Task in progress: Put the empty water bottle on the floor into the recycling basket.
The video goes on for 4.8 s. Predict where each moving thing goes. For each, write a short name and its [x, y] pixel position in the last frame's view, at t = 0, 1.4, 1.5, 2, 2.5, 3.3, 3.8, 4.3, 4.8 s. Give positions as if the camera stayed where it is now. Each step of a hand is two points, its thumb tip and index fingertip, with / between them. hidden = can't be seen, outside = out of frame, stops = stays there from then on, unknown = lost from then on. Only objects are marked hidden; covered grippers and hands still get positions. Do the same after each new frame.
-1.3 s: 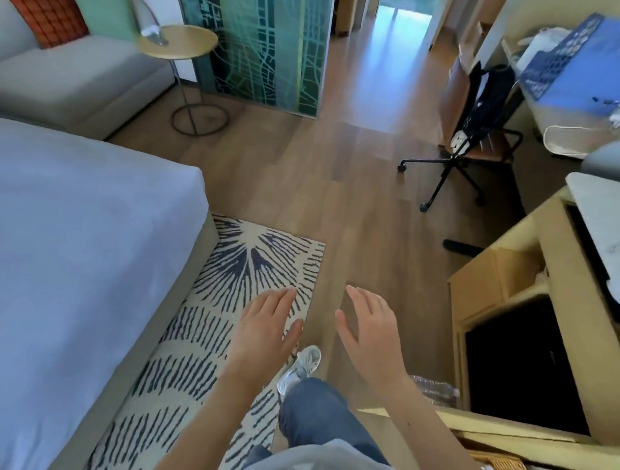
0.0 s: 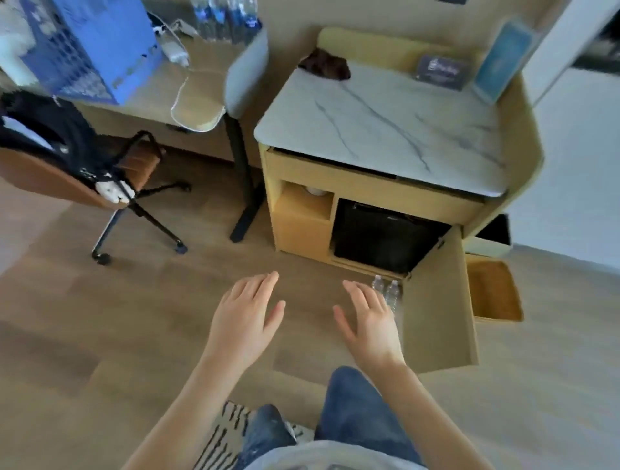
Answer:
empty clear plastic water bottle: [378, 289] [378, 289] [378, 289] [378, 289] [379, 299] [404, 257] [518, 165] outside outside
empty clear plastic water bottle: [391, 298] [391, 298] [391, 298] [391, 298] [390, 304] [423, 265] [569, 207] outside outside
left hand: [280, 303]/[272, 276] [389, 280]/[389, 272] [385, 287]/[384, 279] [379, 300]/[373, 291] [380, 307]/[375, 301] [403, 274]/[397, 264] [517, 191]/[506, 181] outside/[615, 214] outside
right hand: [338, 307]/[347, 285] [401, 288]/[405, 288] [395, 293]/[399, 293] [386, 308]/[395, 303] [383, 311]/[392, 313] [407, 287]/[413, 278] [520, 236]/[542, 221] outside outside

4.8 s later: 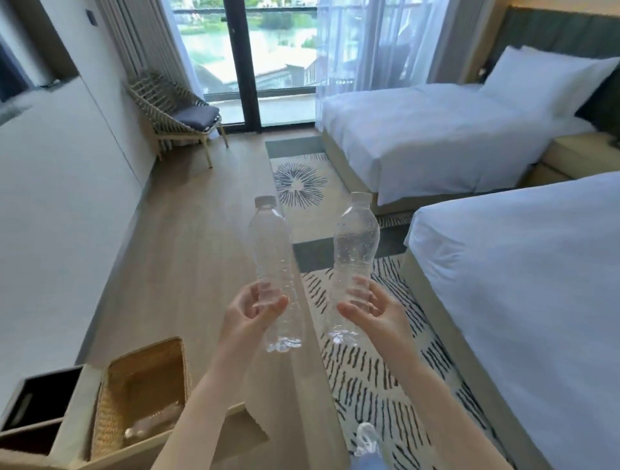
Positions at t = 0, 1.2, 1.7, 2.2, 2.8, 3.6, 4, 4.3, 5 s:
empty clear plastic water bottle: [274, 274] [147, 186] [25, 243] outside [90, 387] [138, 394] [145, 398] stops
empty clear plastic water bottle: [353, 268] [181, 170] [42, 213] outside [104, 367] [147, 381] stops
left hand: [289, 300]/[275, 282] [168, 204]/[155, 207] [59, 253]/[42, 268] outside [112, 382]/[109, 398] [155, 385]/[152, 400] [161, 388]/[160, 401] [155, 389]/[150, 409] outside
right hand: [335, 306]/[350, 276] [191, 195]/[187, 184] [70, 232]/[59, 229] [7, 288]/[5, 285] [121, 367]/[118, 364] [160, 381]/[156, 377] [166, 384]/[159, 378] [156, 384]/[151, 377] outside

